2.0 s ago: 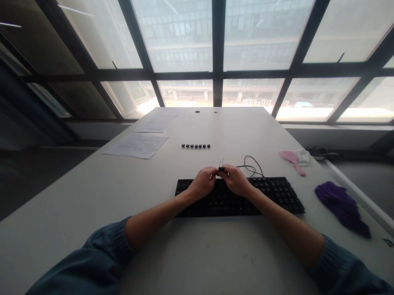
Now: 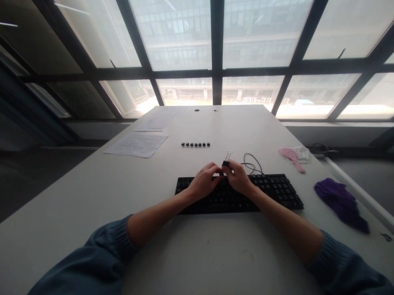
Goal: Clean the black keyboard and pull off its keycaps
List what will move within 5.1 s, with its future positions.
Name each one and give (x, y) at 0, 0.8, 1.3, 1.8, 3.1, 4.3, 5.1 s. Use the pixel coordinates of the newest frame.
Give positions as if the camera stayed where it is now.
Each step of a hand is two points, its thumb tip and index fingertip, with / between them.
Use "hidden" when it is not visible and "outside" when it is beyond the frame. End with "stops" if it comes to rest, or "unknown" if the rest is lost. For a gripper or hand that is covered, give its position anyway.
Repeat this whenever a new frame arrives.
black keycap: (222, 174) (222, 174) (221, 173) (219, 168) (212, 142) stops
left hand: (222, 176)/(224, 173) (220, 177)/(225, 173) (220, 176)/(225, 173) (218, 170)/(220, 167) (213, 145)/(214, 142) (212, 144)/(215, 142) (219, 170)/(226, 169)

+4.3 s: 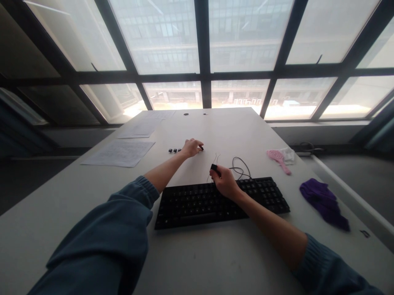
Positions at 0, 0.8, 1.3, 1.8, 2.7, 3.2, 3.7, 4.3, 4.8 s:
black wire keycap puller: (214, 167) (216, 166) (215, 169) (208, 176) (210, 177) (210, 177) (210, 177) (215, 172) (216, 169)
left hand: (201, 149)/(204, 147) (207, 178)/(214, 176) (206, 186)/(214, 181) (202, 186)/(209, 184) (210, 186)/(212, 185) (210, 185)/(211, 186) (210, 186)/(209, 187) (210, 182)/(211, 180) (209, 183)/(212, 180)
right hand: (211, 171)/(212, 177) (213, 169)/(215, 175) (212, 173)/(216, 180) (207, 179)/(211, 185) (208, 180)/(213, 186) (209, 180)/(213, 187) (209, 180)/(212, 186) (212, 174)/(214, 180) (213, 172)/(214, 179)

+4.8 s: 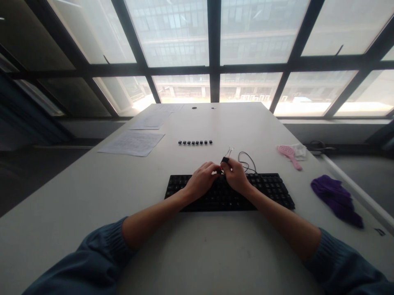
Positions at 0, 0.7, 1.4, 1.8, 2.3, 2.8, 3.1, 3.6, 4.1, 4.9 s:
black wire keycap puller: (225, 160) (228, 159) (227, 158) (227, 157) (243, 151) (229, 161) (228, 162) (225, 164) (226, 166) (235, 160)
black keycap: (219, 172) (213, 162) (215, 139) stops
left hand: (218, 174)/(221, 171) (214, 163)/(216, 158) (216, 141)/(217, 138) (214, 143)/(217, 139) (222, 158)/(225, 157) (220, 173)/(226, 171) (219, 174)/(227, 172) (219, 174)/(225, 174) (224, 177)/(225, 177) (227, 177)/(226, 176)
right hand: (222, 163)/(223, 170) (223, 160)/(224, 167) (223, 160)/(223, 166) (223, 160)/(223, 166) (239, 150)/(235, 158) (227, 164)/(229, 170) (226, 165)/(228, 171) (224, 168)/(227, 174) (225, 169)/(228, 175) (232, 163)/(233, 169)

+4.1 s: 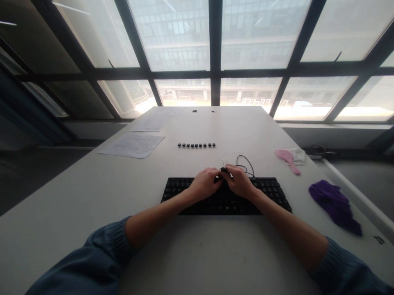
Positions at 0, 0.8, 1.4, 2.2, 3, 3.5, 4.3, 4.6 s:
black wire keycap puller: (223, 170) (233, 164) (229, 164) (230, 163) (231, 162) stops
black keycap: hidden (227, 173) (224, 174) (223, 174) (224, 172) (216, 156) (218, 143) (217, 144)
left hand: (222, 180)/(223, 180) (225, 181)/(224, 179) (226, 179)/(225, 175) (221, 177)/(224, 167) (222, 177)/(229, 174) (216, 159)/(217, 156) (218, 145)/(219, 143) (217, 146)/(220, 140)
right hand: (223, 173)/(226, 179) (229, 166)/(231, 173) (227, 167)/(229, 174) (227, 166)/(228, 173) (226, 165)/(229, 173) (228, 161)/(229, 170) stops

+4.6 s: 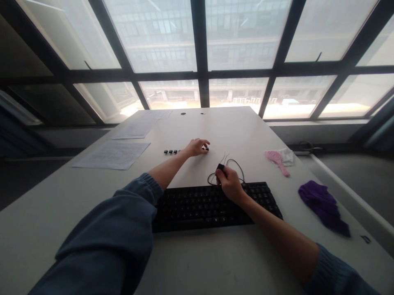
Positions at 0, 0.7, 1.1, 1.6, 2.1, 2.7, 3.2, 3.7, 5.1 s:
black wire keycap puller: (220, 167) (222, 173) (219, 175) (220, 179) (219, 179) (225, 173) (227, 169) (224, 170) (226, 167)
black keycap: hidden hidden hidden hidden hidden (218, 184) (219, 184) (219, 183) (212, 145)
left hand: (207, 151)/(210, 145) (211, 190)/(217, 183) (213, 188)/(219, 183) (218, 188)/(219, 188) (217, 187)/(218, 186) (219, 185)/(222, 181) (218, 185)/(221, 179) (216, 185)/(222, 180) (214, 147)/(215, 146)
right hand: (217, 170)/(217, 178) (219, 177)/(222, 184) (217, 178)/(220, 185) (217, 181)/(221, 189) (218, 182)/(220, 189) (222, 176)/(224, 183) (223, 172)/(223, 179) (221, 173)/(223, 181) (222, 170)/(222, 177)

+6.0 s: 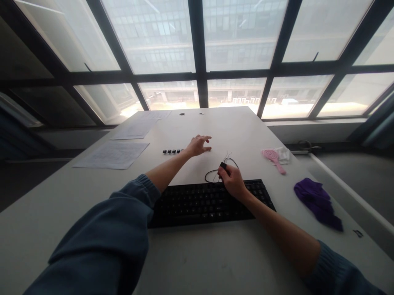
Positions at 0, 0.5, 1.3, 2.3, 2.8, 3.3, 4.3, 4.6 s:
black wire keycap puller: (223, 166) (223, 167) (228, 163) (221, 171) (221, 171) (217, 176) (222, 172) (222, 171)
left hand: (210, 148)/(212, 138) (206, 169)/(209, 166) (208, 191)/(213, 185) (210, 186)/(215, 182) (210, 186)/(216, 181) (215, 187)/(217, 183) (218, 183)/(220, 182) (218, 182)/(219, 180)
right hand: (219, 168)/(219, 175) (218, 169)/(218, 176) (223, 163)/(222, 172) (218, 175)/(221, 181) (218, 174)/(220, 180) (216, 180)/(217, 186) (218, 176)/(220, 182) (220, 174)/(221, 180)

